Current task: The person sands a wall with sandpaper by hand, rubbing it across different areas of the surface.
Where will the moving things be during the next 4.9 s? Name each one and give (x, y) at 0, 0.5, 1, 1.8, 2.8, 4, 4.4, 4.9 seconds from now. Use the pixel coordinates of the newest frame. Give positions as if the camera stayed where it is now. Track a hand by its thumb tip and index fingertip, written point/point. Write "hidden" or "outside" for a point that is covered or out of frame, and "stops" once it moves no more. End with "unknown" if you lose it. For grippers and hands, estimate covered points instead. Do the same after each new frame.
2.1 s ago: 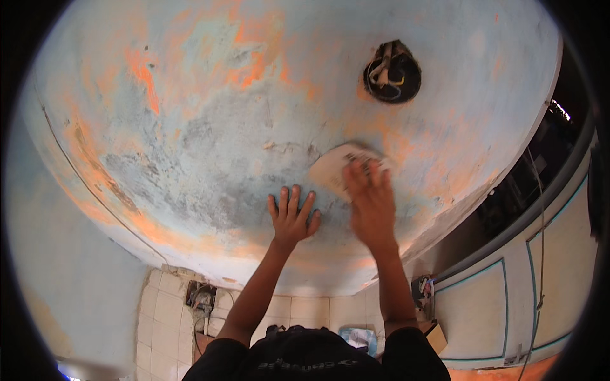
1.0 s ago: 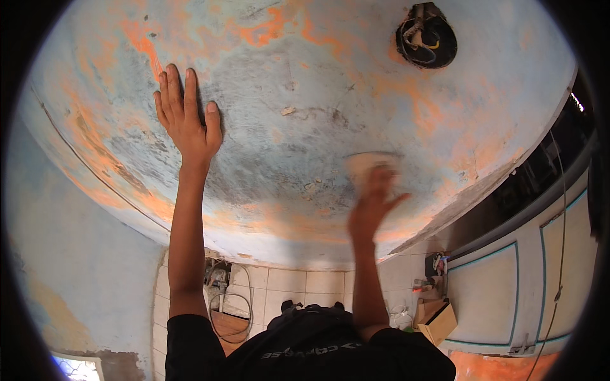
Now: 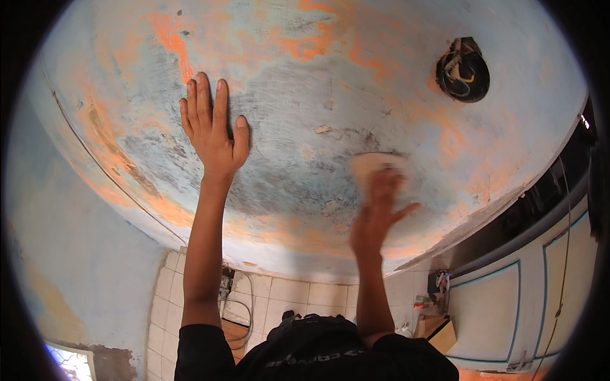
beige sandpaper sheet: (377, 172) (393, 165) (366, 145) (313, 173) (339, 55) (340, 95) (335, 127) (315, 141)
right hand: (356, 199)/(365, 174) (373, 190)/(380, 164) (353, 175)/(359, 148) (338, 190)/(316, 165) (368, 116)/(344, 79) (392, 121)/(360, 85) (364, 149)/(342, 118) (349, 158)/(326, 130)

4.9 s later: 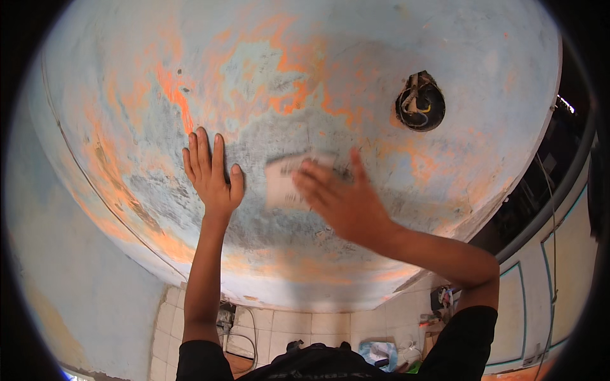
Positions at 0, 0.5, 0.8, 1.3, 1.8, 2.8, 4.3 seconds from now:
beige sandpaper sheet: (297, 180) (298, 208) (397, 212) (411, 211) (435, 211) (444, 213) (411, 229)
right hand: (328, 191)/(306, 169) (314, 232)/(301, 213) (368, 230)/(381, 211) (379, 230)/(390, 212) (408, 229)/(420, 213) (417, 230)/(429, 215) (412, 243)/(420, 227)

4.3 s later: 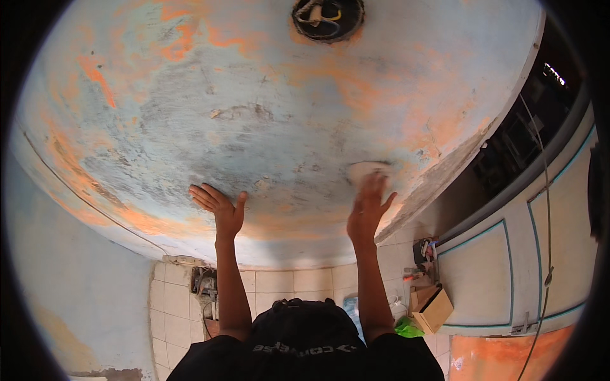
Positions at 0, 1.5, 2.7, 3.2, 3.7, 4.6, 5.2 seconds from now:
beige sandpaper sheet: (370, 175) (380, 155) (389, 146) (408, 125) (404, 129) (300, 146) (334, 154)
left hand: (245, 194)/(201, 183) (274, 190)/(226, 186) unknown
right hand: (372, 192)/(381, 173) (401, 173)/(406, 147) (397, 164)/(397, 142) (407, 151)/(412, 126) (392, 158)/(396, 133) (311, 170)/(315, 142) (313, 180)/(325, 157)

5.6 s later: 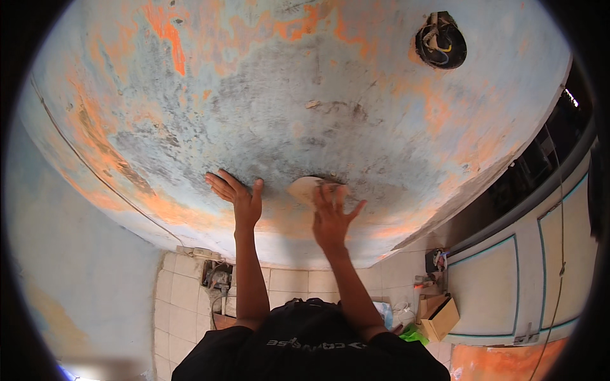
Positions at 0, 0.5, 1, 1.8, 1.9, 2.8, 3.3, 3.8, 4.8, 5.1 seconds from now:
beige sandpaper sheet: (315, 191) (301, 190) (285, 188) (388, 189) (320, 190) (280, 194) (260, 177) (215, 163) (225, 158) (218, 152)
right hand: (322, 206)/(327, 187) (305, 210)/(305, 188) (292, 205)/(297, 185) (361, 200)/(377, 188) (319, 207)/(332, 189) (318, 221)/(322, 199) (316, 203)/(335, 184) (314, 197)/(345, 184) stops

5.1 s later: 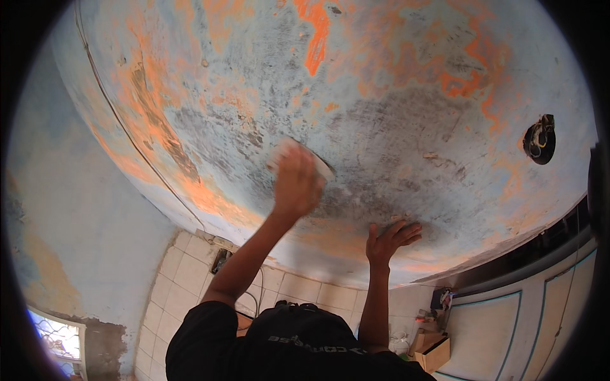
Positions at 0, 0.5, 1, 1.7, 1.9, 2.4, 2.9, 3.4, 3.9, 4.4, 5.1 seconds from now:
beige sandpaper sheet: (300, 161) (309, 183) (288, 155) (232, 113) (203, 96) (205, 92) (279, 155) (318, 174) (293, 150) (274, 124) (255, 100)
left hand: (317, 173)/(298, 146) (312, 183)/(304, 159) (297, 164)/(285, 133) (268, 136)/(247, 106) (234, 107)/(206, 80) (243, 106)/(215, 77) (298, 171)/(287, 143) (331, 195)/(339, 173) (328, 177)/(303, 135) (323, 163)/(289, 117) (313, 139)/(271, 93)

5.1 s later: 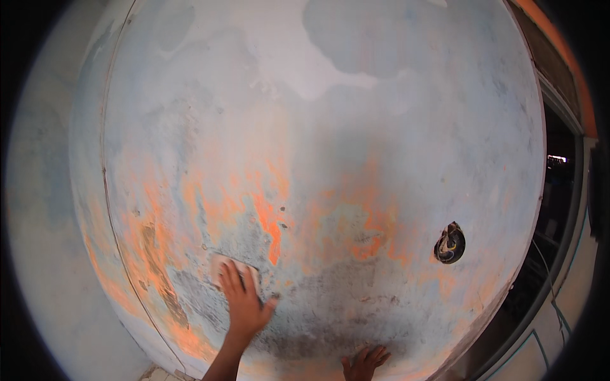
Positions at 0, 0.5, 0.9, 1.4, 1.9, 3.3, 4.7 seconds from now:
beige sandpaper sheet: (235, 273) (226, 265) (238, 226) (287, 234) (233, 322) (226, 320) (195, 319)
left hand: (279, 301)/(246, 269) (276, 296)/(245, 261) (300, 268)/(271, 228) (331, 279)/(307, 236) (270, 329)/(238, 314) (263, 332)/(227, 315) (221, 326)/(197, 313)

